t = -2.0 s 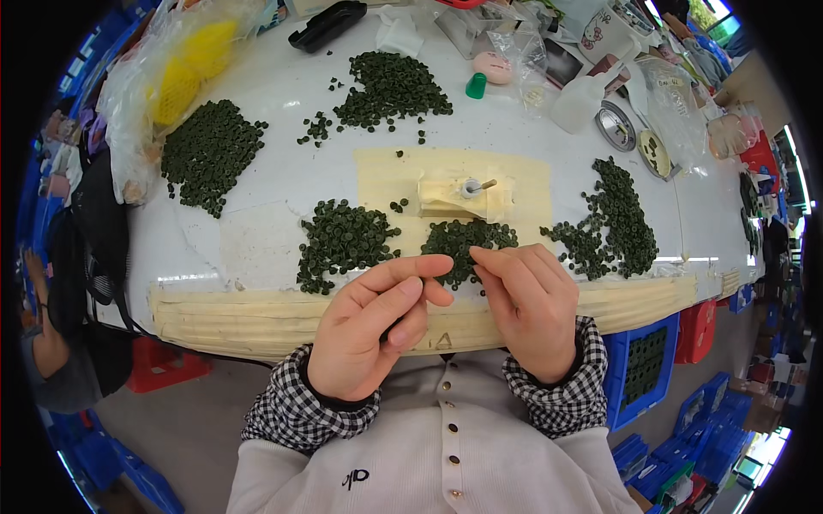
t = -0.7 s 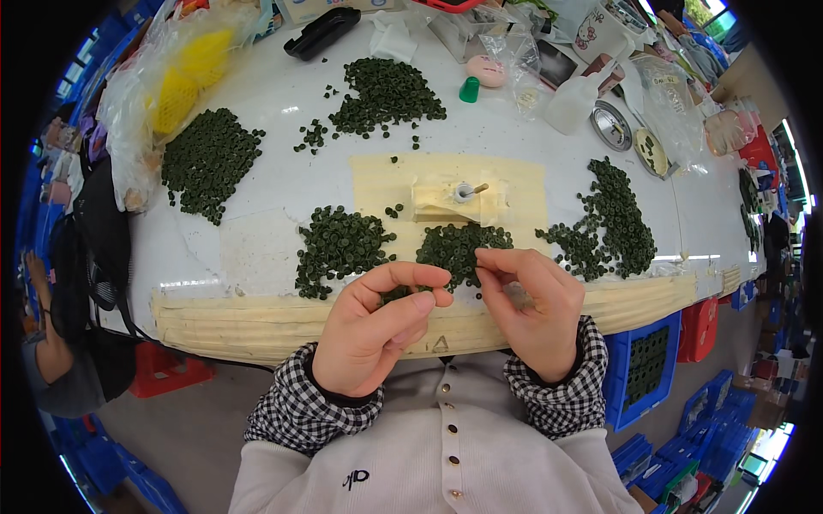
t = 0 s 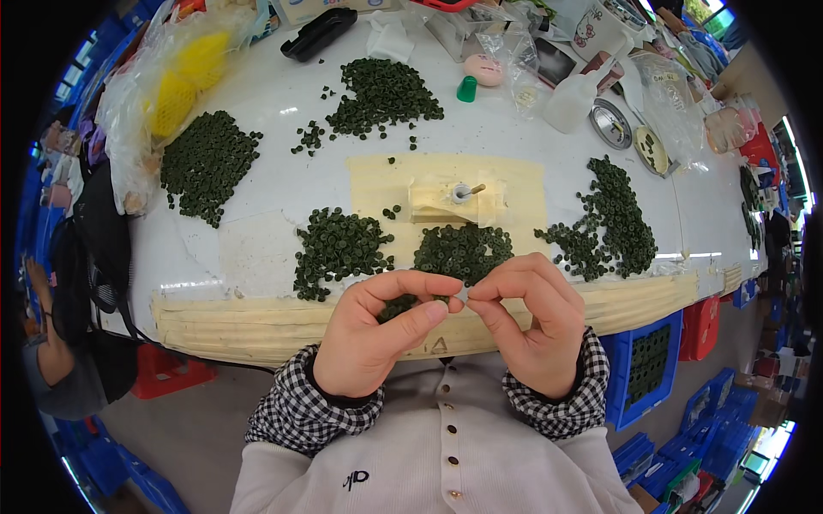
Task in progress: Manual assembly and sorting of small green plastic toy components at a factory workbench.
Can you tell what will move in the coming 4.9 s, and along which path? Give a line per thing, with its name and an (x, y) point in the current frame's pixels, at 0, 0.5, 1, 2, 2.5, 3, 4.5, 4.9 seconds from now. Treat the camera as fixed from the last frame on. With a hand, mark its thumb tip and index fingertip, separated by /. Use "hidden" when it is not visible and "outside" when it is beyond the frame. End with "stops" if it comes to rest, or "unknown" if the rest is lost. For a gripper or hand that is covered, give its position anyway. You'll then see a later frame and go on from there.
handful of dark green plastic parts: (396, 307) (395, 325) (403, 317) (395, 307) (393, 310) (394, 313) (402, 320) (398, 320)
small dark green plastic cap: (442, 299) (443, 317) (459, 318) (449, 304) (449, 307) (452, 311) hidden (455, 317)
left hand: (437, 310)/(450, 285) (440, 328)/(452, 310) (445, 319)/(460, 313) (437, 313)/(445, 299) (443, 318)/(445, 301) (447, 322)/(445, 306) (446, 326)/(458, 319) (444, 319)/(453, 313)
right hand: (479, 298)/(484, 290) (467, 323)/(473, 312) (475, 318)/(478, 305) (474, 315)/(465, 294) (477, 306)/(471, 289) (468, 317)/(472, 304) (465, 330)/(466, 311) (470, 318)/(467, 303)

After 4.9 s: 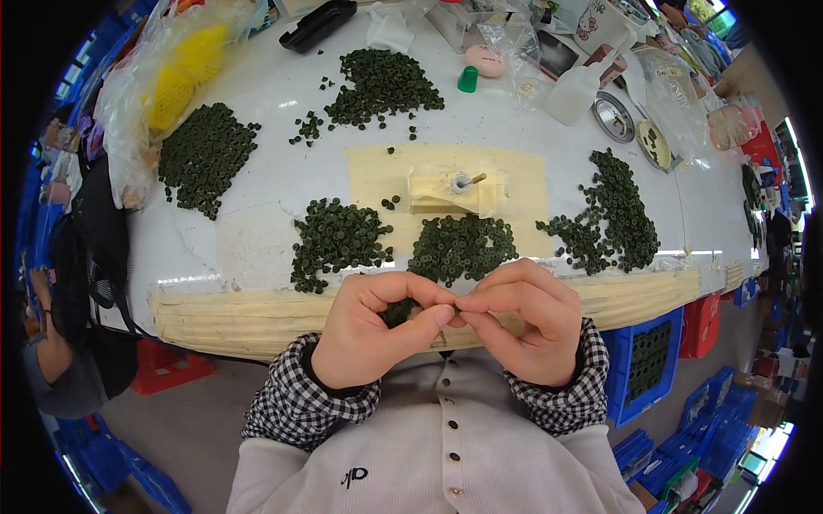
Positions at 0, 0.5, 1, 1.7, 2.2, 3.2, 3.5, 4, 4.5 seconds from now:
handful of dark green plastic parts: (397, 312) (394, 315) (302, 285) (293, 296) (282, 281) (400, 272) stops
small dark green plastic cap: (455, 310) (452, 310) (355, 258) hidden hidden hidden hidden hidden hidden
left hand: (444, 312)/(454, 306) (440, 316)/(445, 306) (341, 268)/(349, 259) (290, 248)/(310, 267) (307, 264)/(319, 259) (430, 269)/(449, 252) (427, 273)/(443, 260) stops
right hand: (470, 311)/(467, 295) (469, 312)/(466, 299) (594, 481)/(603, 471) unknown

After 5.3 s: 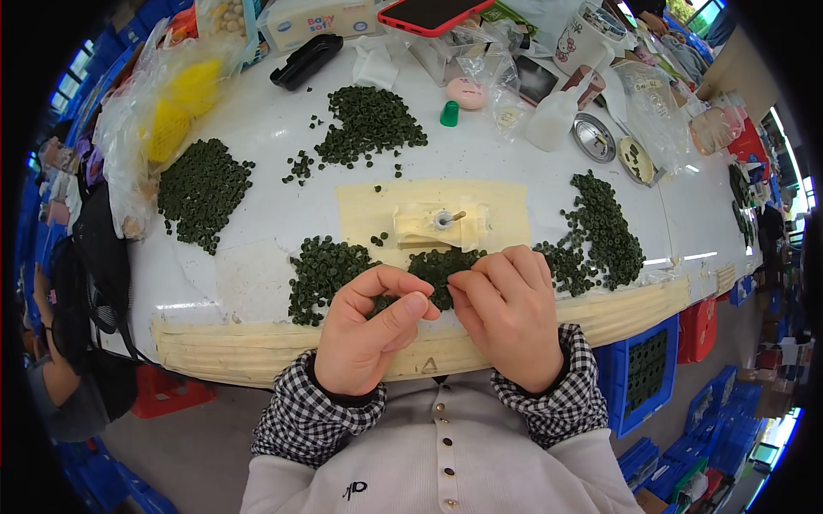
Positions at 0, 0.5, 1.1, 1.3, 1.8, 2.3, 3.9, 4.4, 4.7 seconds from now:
right hand: (467, 293)/(465, 282) (476, 291)/(474, 278) (466, 299)/(475, 288) (467, 297)/(472, 282) (474, 294)/(471, 273) (468, 300)/(468, 276) (479, 315)/(474, 287) (472, 318)/(461, 298) (470, 320)/(457, 297)

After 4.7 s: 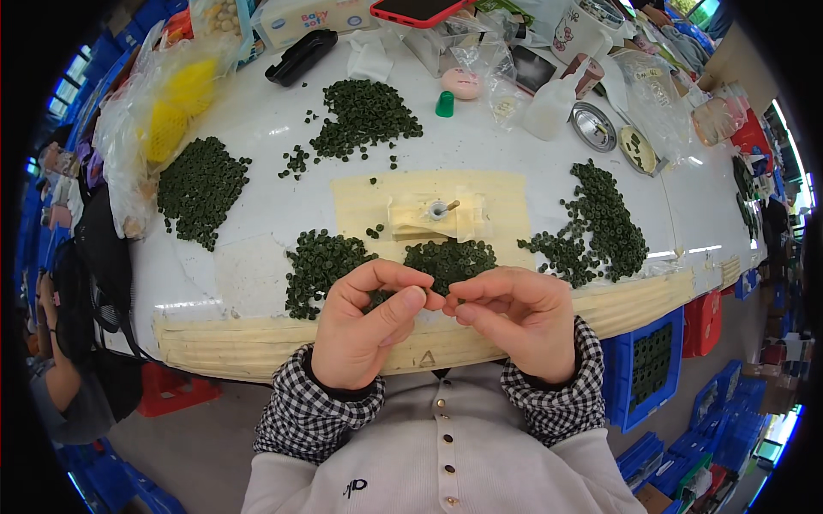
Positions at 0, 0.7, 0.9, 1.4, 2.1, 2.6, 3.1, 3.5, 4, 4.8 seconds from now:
handful of dark green plastic parts: (378, 299) (382, 307) (380, 306) (377, 304) (379, 312) (385, 320) (391, 317) (394, 324) stops
small dark green plastic cap: (423, 289) (429, 302) (428, 297) (427, 294) (439, 309) (447, 317) (451, 321) stops
left hand: (410, 293)/(419, 281) (422, 304)/(425, 290) (418, 301)/(422, 285) (419, 303)/(424, 287) (434, 321)/(430, 306) (437, 329)/(445, 306) (442, 324)/(447, 311) (443, 326)/(449, 319) stops
right hand: (468, 312)/(454, 288) (463, 314)/(459, 298) (459, 313)/(456, 297) (461, 303)/(463, 292) (457, 310)/(462, 299) (466, 324)/(465, 309) (459, 324)/(466, 313) (467, 330)/(470, 317) (464, 323)/(467, 310) (467, 322)/(466, 308)

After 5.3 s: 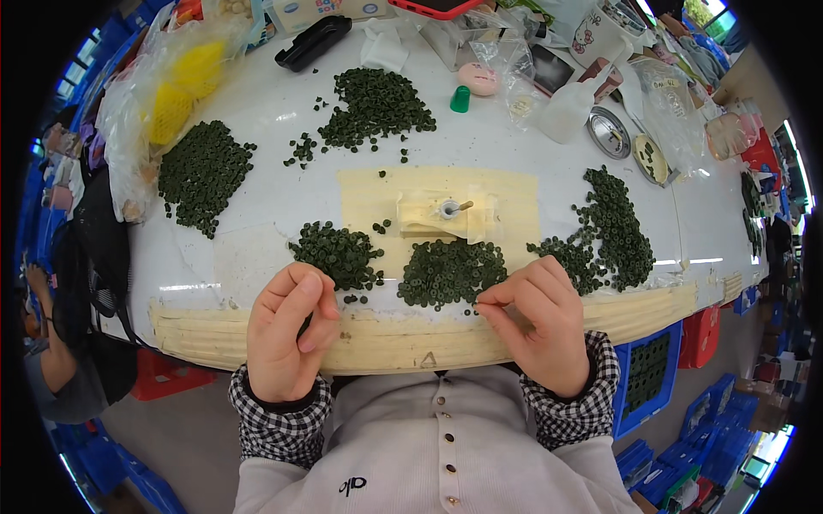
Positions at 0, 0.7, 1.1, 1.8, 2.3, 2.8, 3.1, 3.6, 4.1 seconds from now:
handful of dark green plastic parts: (305, 325) (392, 326) hidden hidden hidden (400, 304) (401, 309) (392, 308) (391, 309)
left hand: (307, 280)/(323, 285) (401, 273)/(441, 284) (424, 285)/(452, 289) (424, 299)/(451, 288) (427, 304)/(446, 289) (432, 304)/(453, 290) (441, 310)/(459, 298) (442, 309)/(452, 294) (438, 313)/(451, 300)
right hand: (489, 308)/(496, 300) (485, 291)/(481, 281) (482, 291)/(488, 283) (494, 300)/(495, 283) (494, 304)/(492, 287) (478, 312)/(487, 300) (477, 310)/(483, 297) (466, 315)/(467, 301) (468, 317)/(465, 302)

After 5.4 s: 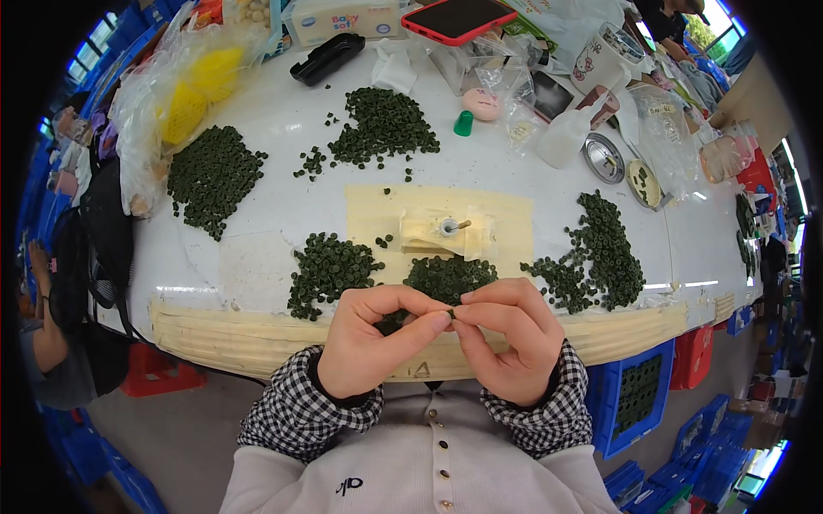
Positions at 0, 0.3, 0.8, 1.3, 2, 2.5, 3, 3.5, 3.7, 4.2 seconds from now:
handful of dark green plastic parts: (390, 323) (390, 323) (389, 325) (391, 329) (395, 326) (369, 324) (282, 307) (377, 351) (391, 357) hidden
small dark green plastic cap: (451, 314) (450, 314) (450, 316) (454, 322) (454, 321) (428, 311) hidden hidden hidden hidden
left hand: (437, 321)/(446, 316) (437, 320)/(443, 315) (437, 323)/(445, 315) (440, 330)/(445, 324) (440, 326)/(444, 327) (415, 316)/(419, 312) (283, 272)/(302, 252) (386, 300)/(427, 311) (415, 305)/(450, 299) (415, 305)/(443, 293)
right hand: (461, 319)/(467, 308) (459, 321)/(465, 311) (462, 318)/(464, 309) (466, 325)/(470, 315) (466, 325)/(468, 314) (471, 321)/(476, 303) (450, 316)/(455, 307) (471, 307)/(471, 297) (477, 304)/(474, 289) (474, 316)/(479, 303)

